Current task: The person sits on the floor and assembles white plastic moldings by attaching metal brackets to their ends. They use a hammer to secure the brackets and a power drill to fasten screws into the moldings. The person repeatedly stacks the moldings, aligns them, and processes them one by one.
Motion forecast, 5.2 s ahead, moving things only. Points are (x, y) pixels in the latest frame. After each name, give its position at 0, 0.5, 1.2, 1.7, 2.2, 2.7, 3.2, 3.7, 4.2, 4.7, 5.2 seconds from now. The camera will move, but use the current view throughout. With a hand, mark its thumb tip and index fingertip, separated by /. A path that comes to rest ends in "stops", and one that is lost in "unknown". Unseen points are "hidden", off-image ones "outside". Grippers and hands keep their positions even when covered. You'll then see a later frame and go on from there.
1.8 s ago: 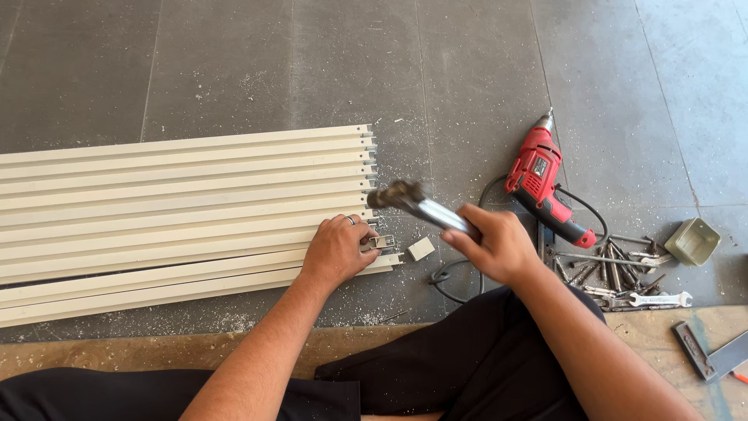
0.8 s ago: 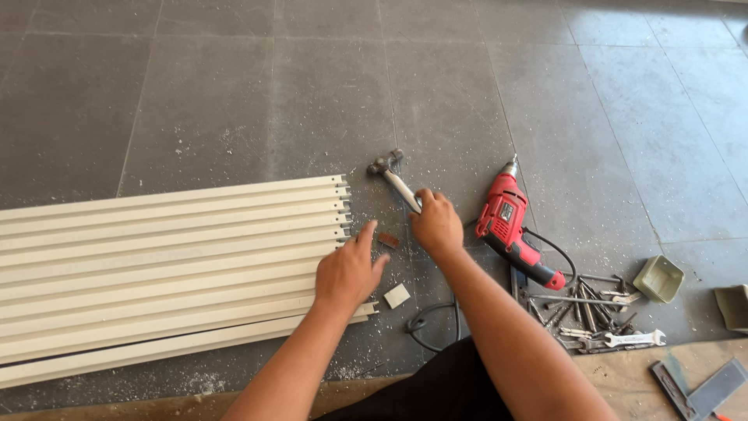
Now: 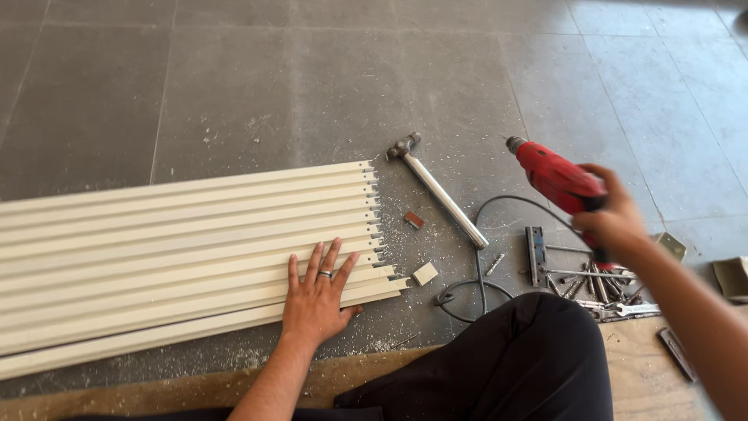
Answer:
red corded power drill: (563, 185) (472, 289) (445, 283) (411, 291) (407, 282) (413, 282) (418, 272) (427, 257) (392, 248) (400, 265) (471, 199)
pair of short white moldings: (199, 327) (199, 327) (199, 327) (199, 327) (199, 327) (199, 327) (191, 332) (199, 331) (178, 328) (184, 331) (206, 343)
left hand: (362, 312)/(353, 252) (368, 314)/(360, 253) (369, 315)/(362, 255) (368, 314)/(365, 255) (368, 311)/(368, 255) (370, 308)/(369, 252) (371, 307)/(368, 250) (373, 308)/(367, 249) (372, 307)/(365, 248) (372, 311)/(358, 245) (374, 306)/(359, 242)
right hand: (571, 220)/(584, 170) (507, 324)/(476, 261) (477, 314)/(456, 253) (483, 318)/(432, 289) (495, 292)/(421, 289) (490, 279)/(420, 284) (478, 294)/(419, 265) (469, 289)/(427, 239) (468, 257)/(396, 260) (466, 261)/(399, 274) (516, 237)/(464, 183)

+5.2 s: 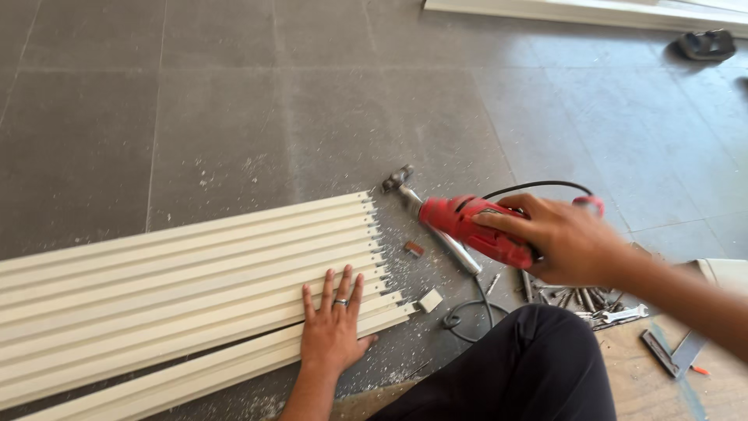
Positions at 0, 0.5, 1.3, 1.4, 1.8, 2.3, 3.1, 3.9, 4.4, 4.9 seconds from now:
red corded power drill: (482, 229) (503, 220) (490, 228) (492, 230) stops
pair of short white moldings: (222, 371) (222, 371) (222, 371) (222, 371) (152, 405) (136, 412) outside outside outside outside
pair of long white moldings: (187, 331) (187, 331) (187, 331) (187, 331) (187, 331) (187, 331) (187, 331) (187, 331) (187, 331) (77, 392)
left hand: (379, 338)/(359, 273) (378, 339)/(347, 277) (366, 352)/(348, 281) (343, 361)/(333, 289) (270, 382)/(251, 325) (230, 375)/(227, 336) (119, 186)/outside (85, 370)/outside (212, 313)/(164, 290) (232, 323)/(203, 290)
right hand: (517, 260)/(467, 213) (525, 248)/(501, 213) (500, 265)/(488, 223) (483, 264)/(480, 225) (382, 320)/(390, 273) (397, 328)/(390, 292) (380, 291)/(402, 243) (385, 330)/(360, 291) (382, 286)/(385, 266) (382, 271)/(381, 257)

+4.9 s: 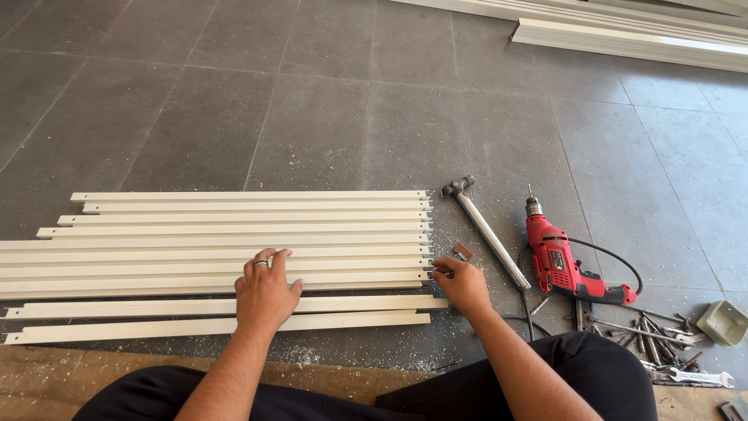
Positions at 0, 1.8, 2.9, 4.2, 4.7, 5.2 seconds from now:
pair of long white moldings: (199, 283) hidden (253, 287) (218, 281) (209, 281) (178, 274)
right hand: (435, 275)/(437, 262) (401, 267)/(413, 226) (446, 283)/(423, 247) (475, 284)/(471, 274) (448, 285)/(444, 273) (445, 288)/(441, 278)

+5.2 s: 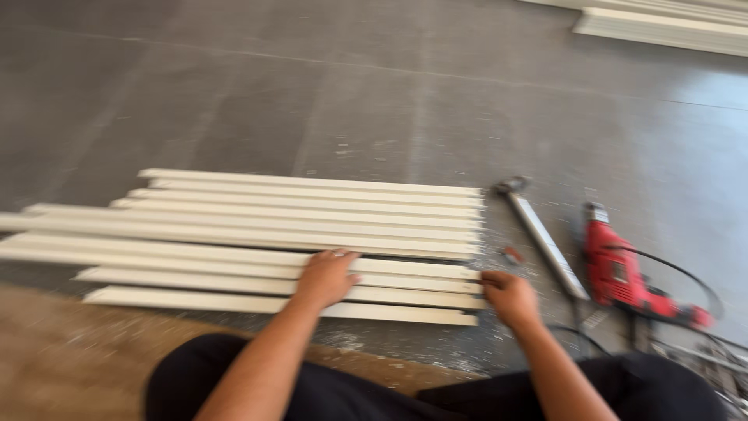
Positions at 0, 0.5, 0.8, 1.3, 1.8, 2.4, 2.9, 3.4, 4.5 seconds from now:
pair of long white moldings: (228, 257) (217, 270) (215, 271) (213, 271) (211, 272) (228, 271) (236, 278) stops
left hand: (359, 278)/(354, 253) (357, 280)/(352, 257) (358, 280)/(352, 257) (357, 281)/(351, 258) (358, 282)/(351, 259) (357, 280)/(350, 257) (355, 339)/(381, 273) (342, 314)/(381, 274) (367, 321)/(378, 292)
right hand: (487, 288)/(483, 276) (483, 290)/(479, 279) (480, 286)/(479, 279) (476, 285)/(479, 281) (475, 286)/(478, 282) (485, 279)/(479, 277) (488, 291)/(486, 292) (485, 291)/(484, 292) (499, 266)/(513, 241)

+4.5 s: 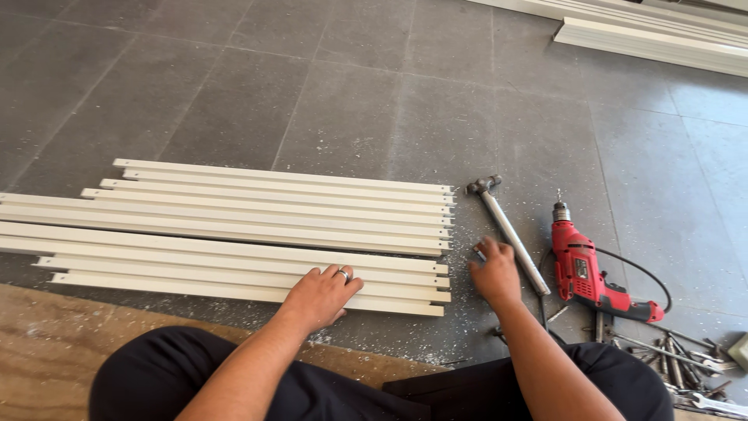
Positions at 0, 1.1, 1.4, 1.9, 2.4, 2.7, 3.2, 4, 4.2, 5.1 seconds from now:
ball-peen hammer with metal handle: (506, 229) (506, 229) (506, 229) (506, 229) (504, 222) (502, 225) (536, 203) (489, 281) (504, 309) (497, 279)
small metal bracket: (480, 250) (435, 314) (420, 303) (427, 319) (432, 318) (436, 320) (435, 318) (434, 319) (428, 318) (420, 302)
left hand: (341, 313)/(353, 284) (436, 326)/(428, 308) (423, 315)/(413, 300) (422, 332)/(418, 314) (425, 332)/(420, 313) (429, 332)/(425, 313) (433, 331)/(429, 313) (433, 332)/(429, 315) (433, 332)/(425, 313) (425, 313)/(416, 296)
right hand: (473, 263)/(486, 239) (442, 327)/(441, 299) (456, 311)/(459, 305) (535, 285)/(533, 279) (511, 264)/(526, 243) (508, 259)/(515, 248) (505, 239)/(514, 256) (482, 305)/(503, 300) (503, 329)/(522, 314) (491, 295)/(514, 291)

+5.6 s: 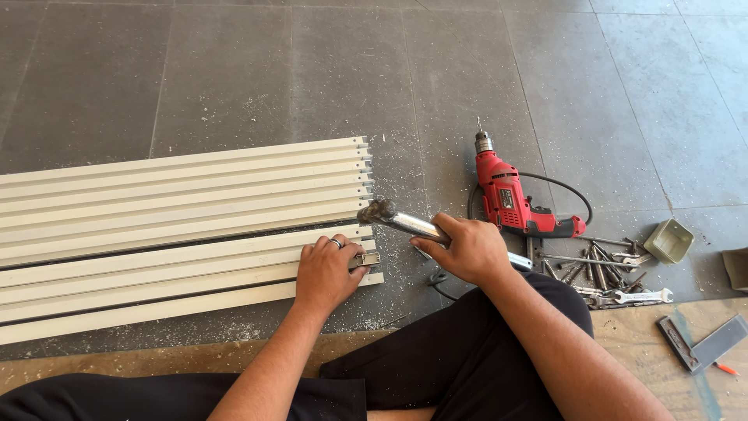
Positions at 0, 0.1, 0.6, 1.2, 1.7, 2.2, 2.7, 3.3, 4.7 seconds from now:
ball-peen hammer with metal handle: (417, 227) (417, 227) (414, 256) (435, 184) (445, 192) stops
red corded power drill: (504, 196) (504, 196) (504, 196) (504, 196) (501, 191) (511, 174) (436, 257) (393, 287) (398, 243)
small metal bracket: (366, 258) (367, 258) (361, 260) (372, 234) (413, 226) stops
left hand: (366, 272)/(359, 257) (366, 272)/(360, 256) (367, 274)/(357, 261) (377, 244)/(366, 228) (342, 302)/(344, 236) (329, 295)/(335, 238) (341, 291)/(338, 237) (342, 294)/(342, 240) (343, 292)/(345, 239)
right hand: (415, 244)/(440, 235) (414, 244)/(439, 233) (418, 265)/(443, 253) (435, 199)/(448, 191) (508, 222)/(511, 172) (523, 218)/(536, 157) (474, 292)/(442, 224) (454, 318)/(400, 263) (460, 268)/(402, 231)

